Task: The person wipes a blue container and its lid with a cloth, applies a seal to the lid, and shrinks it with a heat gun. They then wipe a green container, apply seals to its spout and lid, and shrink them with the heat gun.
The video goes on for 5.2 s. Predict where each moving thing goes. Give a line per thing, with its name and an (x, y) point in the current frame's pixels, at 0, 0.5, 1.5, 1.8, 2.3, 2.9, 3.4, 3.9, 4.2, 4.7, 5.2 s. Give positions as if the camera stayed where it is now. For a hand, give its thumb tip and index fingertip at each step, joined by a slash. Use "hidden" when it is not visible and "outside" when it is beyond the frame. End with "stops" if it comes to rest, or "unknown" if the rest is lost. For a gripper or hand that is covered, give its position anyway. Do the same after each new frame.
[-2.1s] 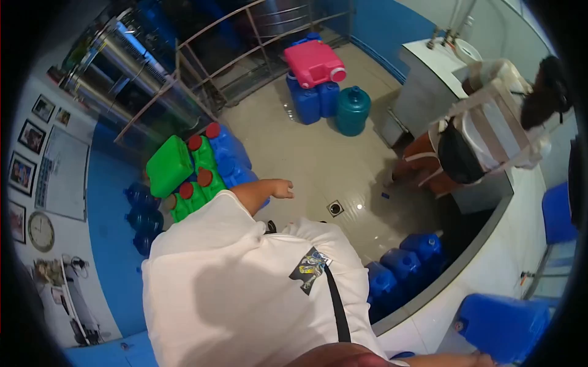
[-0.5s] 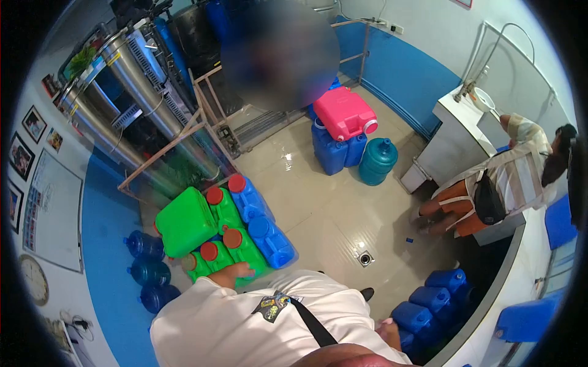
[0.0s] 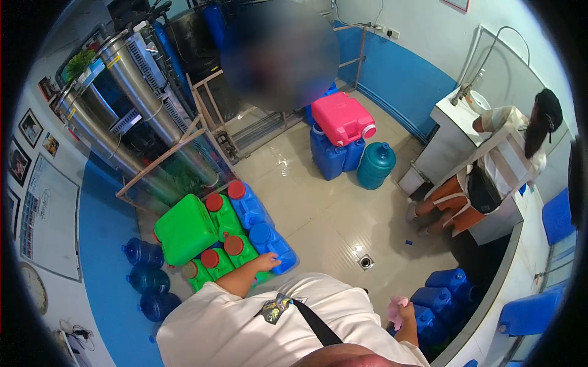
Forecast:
pink cloth: (396, 310) (388, 329) (386, 279) (362, 265) (383, 269) (402, 285) (419, 310) (458, 361) (465, 366) (484, 360) hidden
left hand: (281, 262)/(277, 256) (267, 272)/(259, 265) (307, 260)/(303, 251) (359, 252)/(366, 246) (378, 263)/(382, 259) (399, 273)/(402, 272) (422, 293)/(421, 291) (480, 348)/(479, 347) (485, 351)/(486, 349) (501, 330)/(501, 330) unknown
right hand: (399, 301)/(403, 299) (388, 323)/(387, 323) (391, 272)/(392, 268) (381, 261)/(377, 254) (401, 270)/(398, 265) (417, 288)/(411, 289) (434, 315)/(429, 314) (459, 365)/(460, 357) outside/(467, 366) (483, 366)/(488, 359) unknown

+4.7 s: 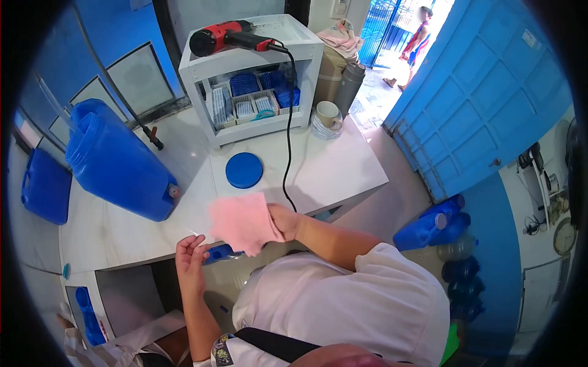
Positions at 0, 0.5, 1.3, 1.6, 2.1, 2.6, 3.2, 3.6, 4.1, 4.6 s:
pink cloth: (244, 222) (193, 166) (130, 123) (159, 172) (169, 180) (191, 223) (123, 243) (94, 188) (87, 174) (75, 184)
left hand: (198, 246)/(194, 237) (92, 204)/(74, 199) (95, 178)/(73, 173) (96, 179)/(73, 174) (120, 219)/(114, 210) (220, 215)/(216, 201) (128, 229)/(125, 229) (92, 186)/(78, 182) (96, 172)/(72, 172) (80, 170)/(87, 164)
right hand: (248, 209)/(235, 214) (199, 172)/(187, 163) (126, 120)/(125, 128) (158, 153)/(153, 161) (168, 169)/(162, 174) (179, 201)/(176, 201) (232, 204)/(222, 196) (245, 202)/(238, 197) (250, 193)/(241, 191) (239, 192)/(232, 191)

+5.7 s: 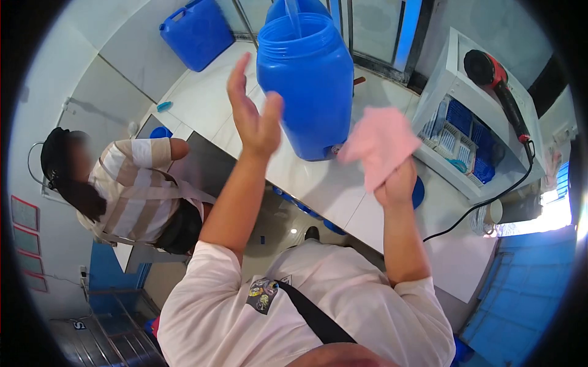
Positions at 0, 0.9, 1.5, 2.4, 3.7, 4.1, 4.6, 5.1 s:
pink cloth: (380, 143) (349, 128) (338, 20) (337, 113) (295, 82) (274, 57) (260, 50) (267, 27)
left hand: (278, 94)/(246, 58) (268, 72)/(254, 47) (271, 72)/(255, 46) (269, 79)/(261, 46) (209, 162)/(227, 144) (226, 83)/(244, 60) (266, 34)/(280, 33) (272, 24)/(266, 4)
right hand: (396, 141)/(374, 122) (358, 104)/(342, 110) (336, 21)/(326, 30) (313, 130)/(351, 100) (291, 111)/(271, 89) (249, 96)/(219, 78) (321, 102)/(359, 69) (325, 102)/(361, 73)

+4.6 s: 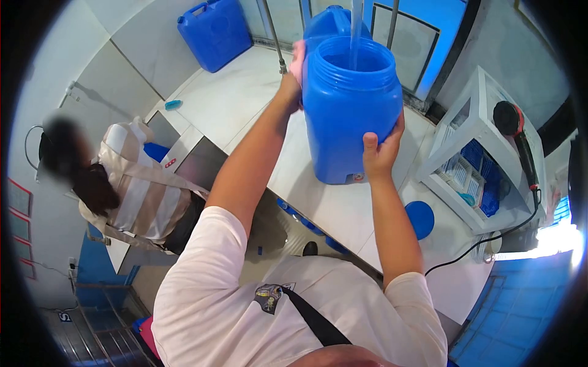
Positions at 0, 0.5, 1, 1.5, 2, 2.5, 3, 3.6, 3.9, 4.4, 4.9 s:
pink cloth: (299, 64) (311, 41) (303, 117) (343, 162) (408, 126) (387, 58) (393, 87) (385, 133) (390, 99) (447, 253) (457, 244)
round blue lid: (419, 220) (419, 220) (419, 220) (419, 220) (419, 220) (419, 220) (419, 220) (419, 220) (419, 220) (419, 220) (435, 232)
left hand: (311, 50)/(320, 49) (319, 40)/(311, 16) (305, 104)/(320, 105) (366, 168)/(339, 119) (323, 96)/(286, 58) (337, 108)/(301, 63) (334, 108)/(297, 64) (335, 109)/(302, 64) (336, 112)/(302, 65) (406, 242)/(419, 202) (421, 251)/(445, 207)
right hand: (368, 137)/(401, 104) (371, 137)/(401, 107) (373, 141)/(401, 108) (413, 151)/(396, 127) (411, 103)/(400, 96) (399, 53)/(375, 51) (400, 80)/(382, 70) (399, 116)/(392, 111) (400, 93)/(385, 89) (463, 261)/(455, 244) (459, 249)/(452, 240)

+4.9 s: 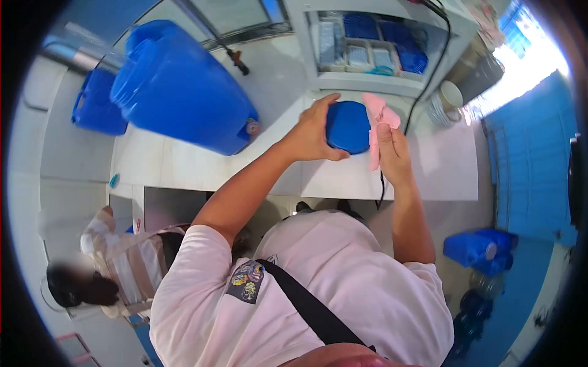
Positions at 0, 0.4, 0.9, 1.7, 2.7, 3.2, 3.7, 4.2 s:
pink cloth: (379, 122) (297, 125) (265, 100) (289, 112) (321, 128) (342, 147) (350, 135) (256, 141)
round blue lid: (348, 127) (285, 139) (265, 137) (266, 117) (313, 114) (326, 128) (340, 145) (239, 117)
left hand: (344, 155)/(337, 96) (272, 118)/(301, 106) (236, 111)/(275, 88) (239, 100)/(277, 77) (290, 106)/(348, 90) (335, 116)/(349, 93) (308, 161)/(313, 86) (197, 133)/(224, 90)
right hand: (383, 126)/(371, 123) (298, 134)/(297, 116) (260, 115)/(247, 89) (283, 113)/(290, 92) (327, 128)/(331, 91) (340, 137)/(341, 93) (369, 108)/(344, 94) (263, 192)/(245, 168)

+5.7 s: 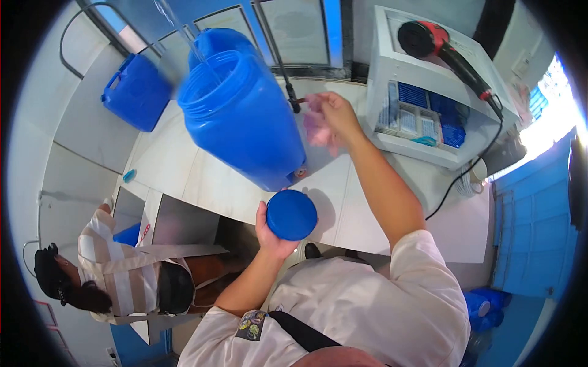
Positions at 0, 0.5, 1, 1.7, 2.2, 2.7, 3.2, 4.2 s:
pink cloth: (321, 126) (343, 196) (426, 201) (436, 215) (423, 237) (420, 219) (421, 226) (295, 204)
round blue lid: (291, 215) (360, 176) (399, 232) (414, 245) (416, 229) (407, 253) (399, 222) (340, 180)
left hand: (260, 203)/(286, 189) (330, 173)/(362, 163) (397, 198)/(416, 185) (416, 217)/(436, 196) (403, 221)/(431, 196) (410, 225)/(428, 207) (368, 208)/(407, 173) (285, 170)/(325, 149)
right hand: (316, 99)/(311, 97) (351, 212)/(352, 184) (415, 222)/(419, 211) (431, 230)/(437, 212) (412, 262)/(416, 247) (416, 240)/(425, 216) (420, 240)/(426, 222) (310, 238)/(287, 223)

